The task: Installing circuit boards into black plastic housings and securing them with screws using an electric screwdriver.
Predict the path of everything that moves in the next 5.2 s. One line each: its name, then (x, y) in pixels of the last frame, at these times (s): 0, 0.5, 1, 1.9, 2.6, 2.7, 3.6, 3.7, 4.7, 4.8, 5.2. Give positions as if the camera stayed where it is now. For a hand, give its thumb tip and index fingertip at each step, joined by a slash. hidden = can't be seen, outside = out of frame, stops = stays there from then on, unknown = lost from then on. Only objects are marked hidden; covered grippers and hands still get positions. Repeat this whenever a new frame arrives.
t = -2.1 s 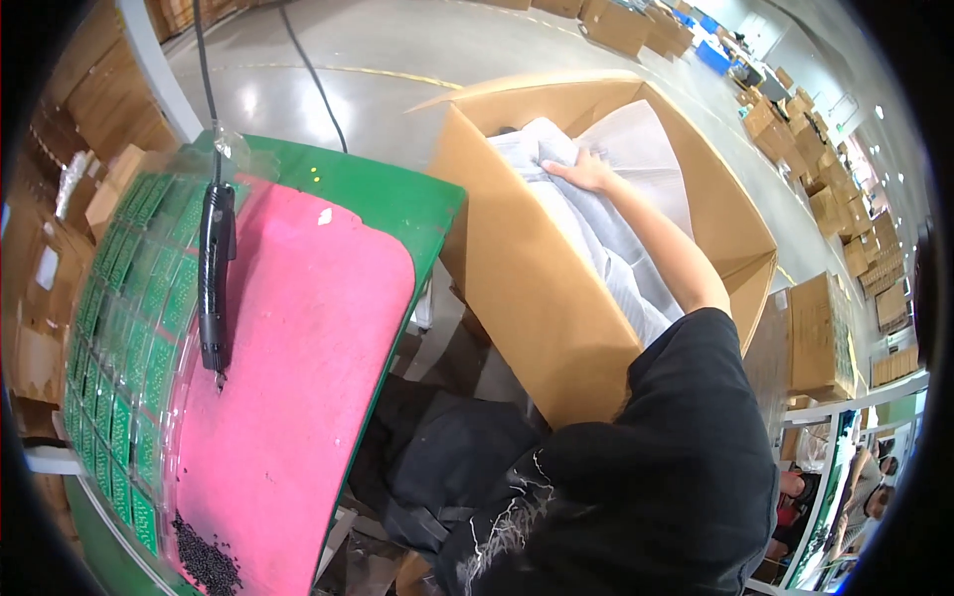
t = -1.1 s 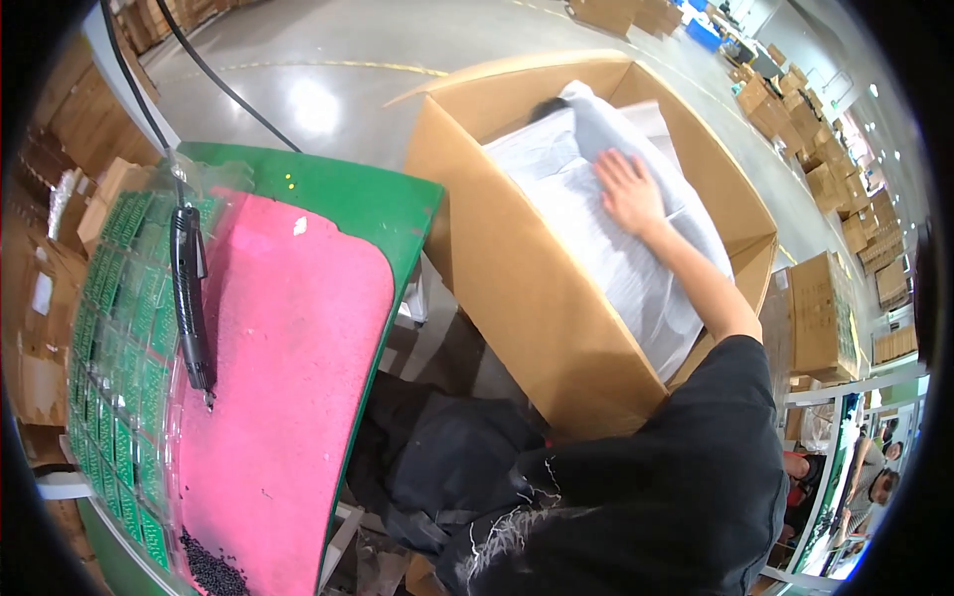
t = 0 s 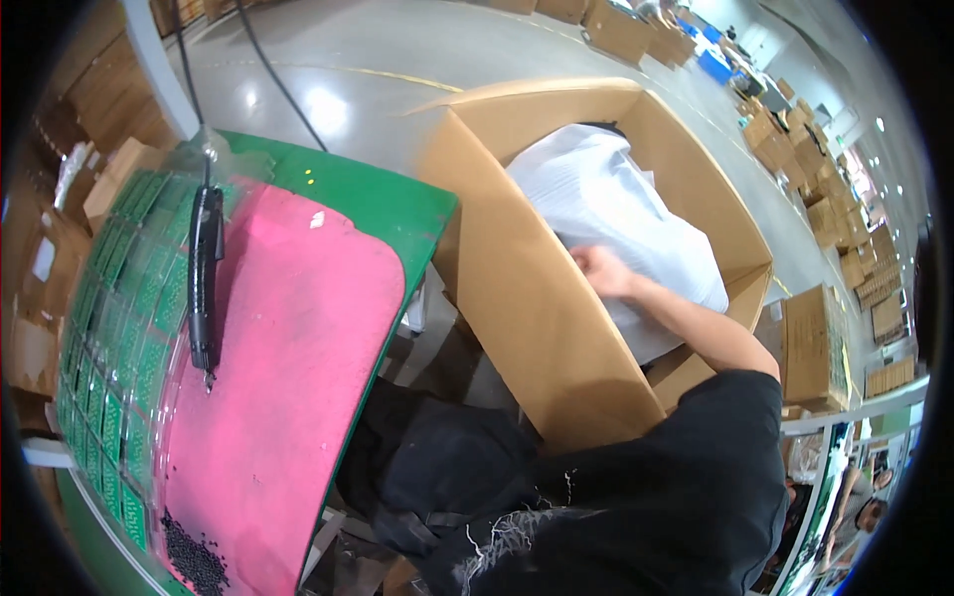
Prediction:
black plastic housing: hidden (693, 179) (343, 365) (314, 423) stops
green circuit board: hidden hidden (112, 512) (113, 481) (142, 507) (162, 521) (257, 483) (252, 468) (265, 467) stops
left hand: outside (563, 480)/(520, 381) outside/(359, 538) (225, 484)/(208, 484) (167, 508)/(103, 507) (187, 519)/(125, 503) (288, 529)/(237, 491) (284, 513)/(231, 480) (295, 517)/(240, 490) (294, 519)/(236, 494) (193, 568)/(178, 560)
right hand: (567, 280)/(565, 264) (744, 80)/(716, 65) (425, 378)/(353, 384) (151, 479)/(128, 453) (148, 455)/(128, 453) (171, 467)/(146, 473) (330, 445)/(264, 402) (315, 420)/(253, 392) (321, 412)/(253, 396) (326, 411)/(249, 397) (251, 194)/(220, 158)

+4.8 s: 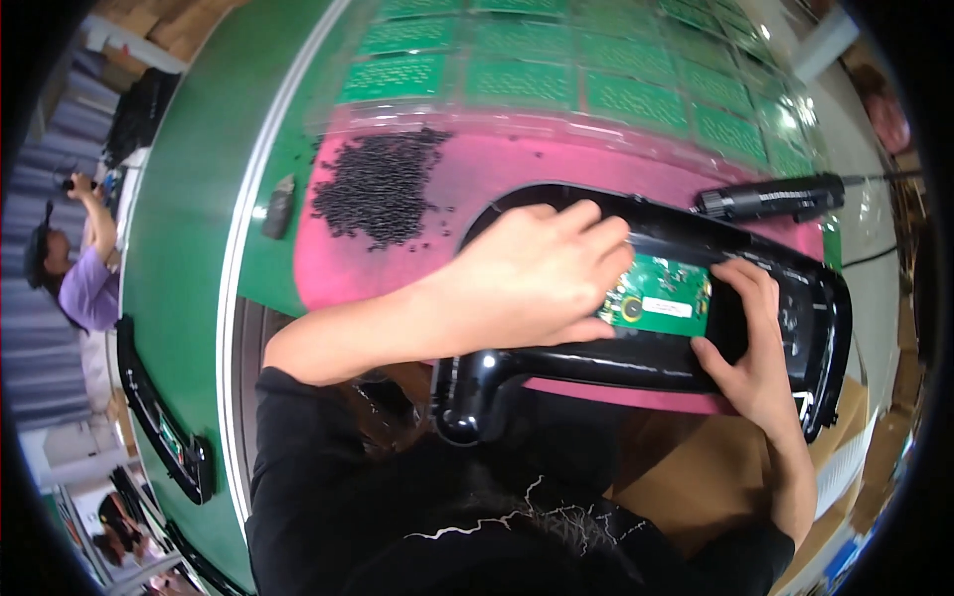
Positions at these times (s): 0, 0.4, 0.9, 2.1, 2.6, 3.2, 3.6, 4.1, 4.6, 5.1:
black electric screwdriver: (771, 198) (771, 198) (728, 116) (801, 390) (779, 390) (833, 313) (822, 276) (819, 249) (786, 381) (783, 380)
left hand: (590, 323)/(612, 252) (416, 159)/(420, 135) (412, 160)/(420, 150) (611, 277)/(615, 267) (594, 311)/(600, 283) (604, 273)/(613, 261) (594, 310)/(602, 289) (595, 292)/(606, 277) (608, 306)/(610, 288) (606, 312)/(610, 288)
right hand: (706, 344)/(721, 270) (834, 240)/(848, 200) (730, 123)/(769, 101) unknown

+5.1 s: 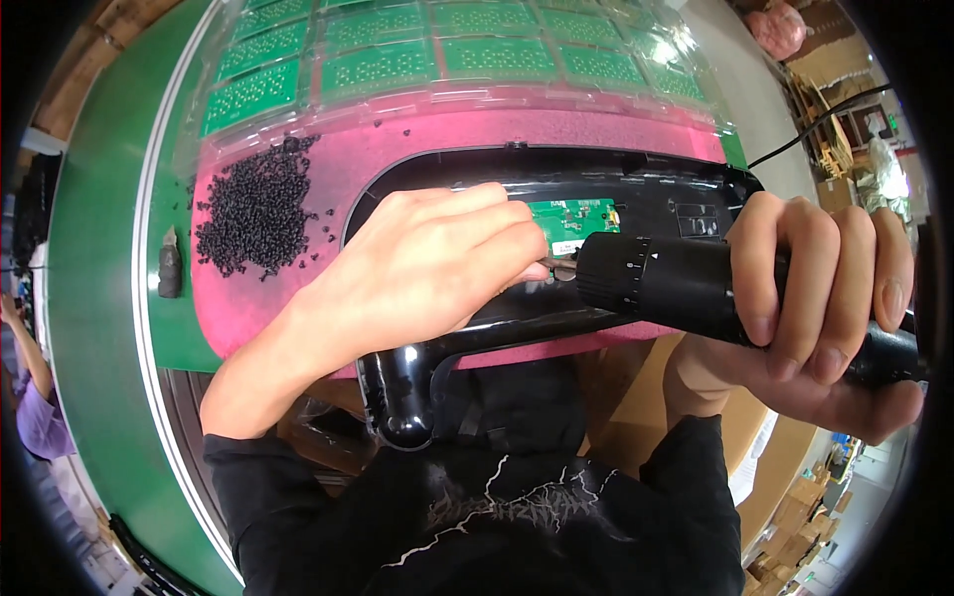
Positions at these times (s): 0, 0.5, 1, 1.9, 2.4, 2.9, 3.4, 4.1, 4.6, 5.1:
black plastic housing: (555, 261) (555, 261) (555, 261) (555, 261) (555, 261) (555, 261) (555, 261) (555, 261) (555, 261) (567, 245)
black electric screwdriver: (745, 298) (725, 229) (704, 152) (737, 260) (736, 245) (698, 253) (687, 265) (792, 230) (790, 216) (739, 157)
left hand: (520, 282)/(516, 255) (489, 243)/(484, 224) (484, 220)/(473, 208) (503, 252)/(511, 227) (506, 233)/(509, 217) (506, 229)/(487, 209) (489, 251)/(473, 231) (499, 263)/(518, 194) (489, 259)/(507, 198) (459, 170)/(448, 138)
right hand: (881, 440)/(884, 315) (885, 356)/(809, 195) (768, 169)/(628, 109) (919, 325)/(858, 207) (910, 294)/(776, 159) (818, 309)/(668, 190) (706, 386)/(611, 200) (871, 272)/(784, 182) (833, 244)/(739, 170) (784, 105)/(762, 104)

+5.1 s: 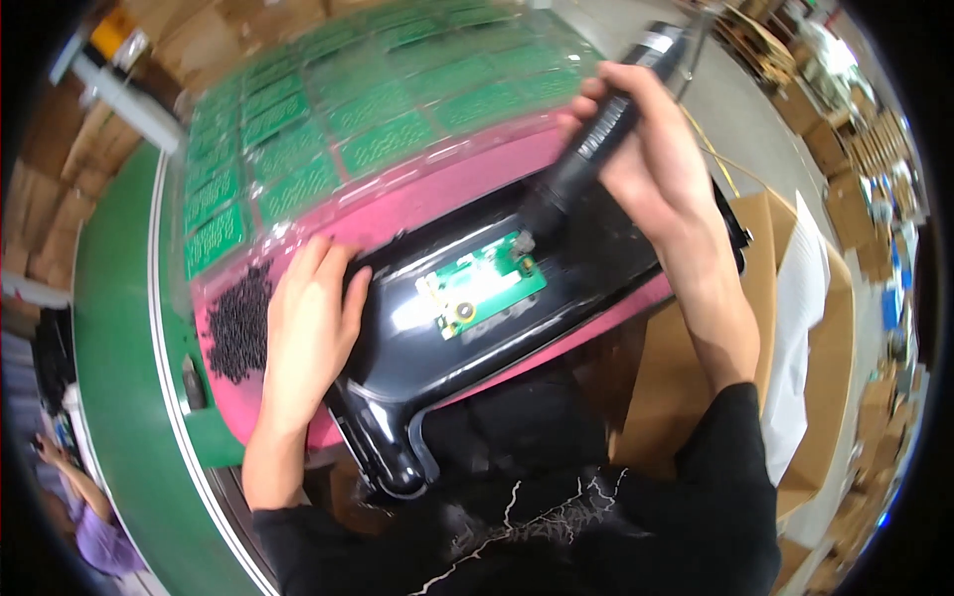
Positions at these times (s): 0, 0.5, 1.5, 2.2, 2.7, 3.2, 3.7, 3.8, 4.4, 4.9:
black plastic housing: (499, 291) (539, 226) hidden hidden (163, 520) stops
black plastic housing: hidden hidden (782, 282) (884, 293) (761, 271) (514, 314) (480, 298) stops
green circuit board: (483, 286) (447, 278) hidden hidden (160, 524) stops
green circuit board: hidden hidden hidden hidden hidden (349, 131) (349, 131) (341, 133) (275, 129) (457, 254)
black electric screwdriver: (601, 137) (545, 115) stops
white foam wrapping sheet: (794, 335) (794, 335) (769, 372) (816, 369) (816, 286) stops
left hand: (365, 280)/(347, 258) (302, 285)/(296, 279) (106, 442)/(103, 430) (429, 391)/(435, 375) (647, 353)/(594, 264) (368, 425)/(322, 354) (340, 274)/(324, 250) (349, 273)/(333, 247) (383, 291)/(282, 212) (391, 313)/(348, 234)
right hand: (603, 62)/(588, 75) (729, 93)/(761, 69) (771, 294)/(793, 279) (915, 306)/(908, 307) unknown

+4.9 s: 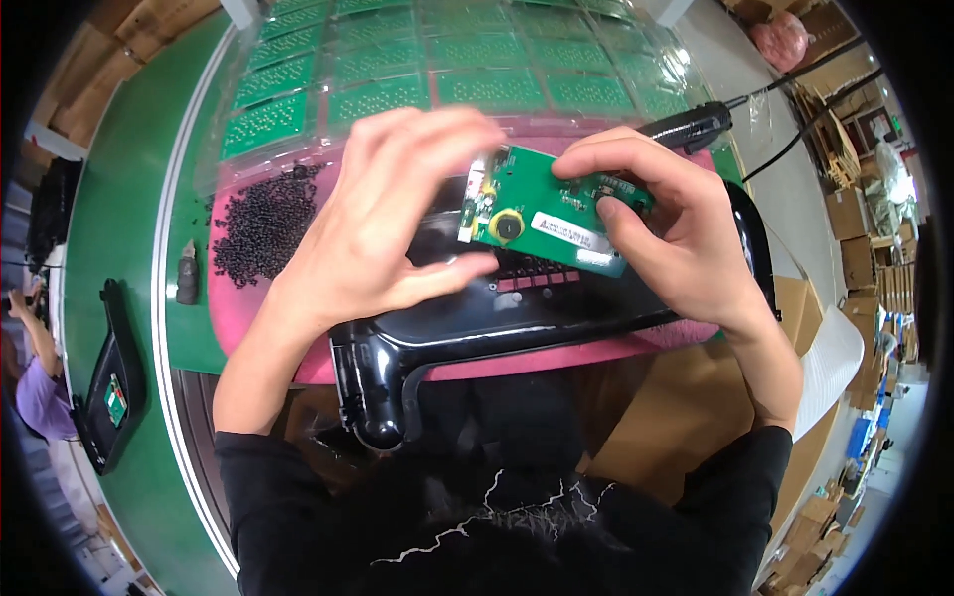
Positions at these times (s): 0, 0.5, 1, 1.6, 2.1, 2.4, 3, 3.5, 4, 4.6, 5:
green circuit board: (555, 212) (550, 303) (533, 290) (526, 256) (526, 257) (527, 256) (532, 263) stops
black electric screwdriver: (671, 134) (671, 134) (671, 134) (671, 134) (671, 134) (671, 134) (671, 134) (650, 90) (527, 55) (563, 61) (695, 175)
left hand: (470, 243)/(485, 134) (479, 330)/(517, 237) (462, 330)/(488, 240) (458, 304)/(477, 216) (458, 305)/(477, 216) (459, 310)/(477, 219) (439, 232)/(436, 180) (354, 178)/(364, 160) (357, 158)/(362, 147) (376, 167)/(372, 143) (449, 213)/(447, 195)
right hand: (609, 206)/(571, 168) (617, 288)/(628, 262) (607, 314)/(599, 247) (586, 284)/(582, 210) (587, 286)/(581, 213) (588, 285)/(579, 212) (680, 214)/(684, 146) (706, 73)/(710, 48) (490, 18)/(498, 3) (519, 34)/(524, 0) (823, 188)/(793, 83)

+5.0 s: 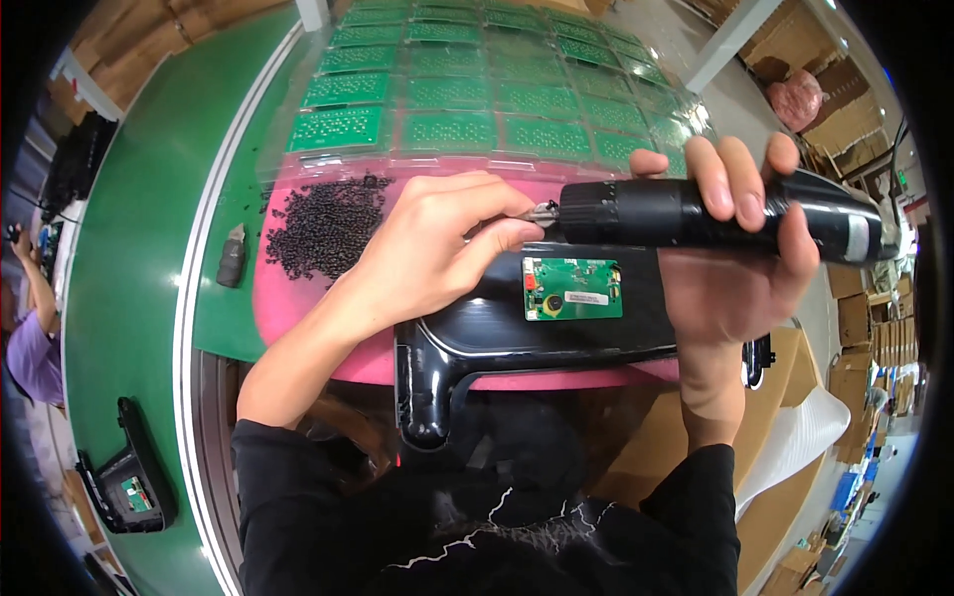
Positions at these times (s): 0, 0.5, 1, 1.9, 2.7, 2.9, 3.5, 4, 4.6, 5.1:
black electric screwdriver: (715, 216) (746, 321) (725, 294) (723, 224) (714, 216) (707, 197) (701, 250) (692, 252) (693, 258) (683, 232)
left hand: (521, 230)/(520, 216) (539, 286)/(544, 271) (536, 311)/(537, 287) (510, 286)/(539, 273) (488, 275)/(531, 271) (484, 274)/(530, 272) (539, 274)/(550, 250) (528, 245)/(542, 216) (544, 277)/(557, 246) (531, 262)/(553, 233)
right hand: (798, 221)/(784, 157) (849, 407)/(850, 303) (827, 407)/(823, 277) (723, 205)/(703, 182) (699, 215)/(672, 170) (713, 199)/(671, 165) (831, 250)/(782, 192) (844, 321)/(805, 230) (843, 301)/(804, 221) (828, 240)/(767, 178)

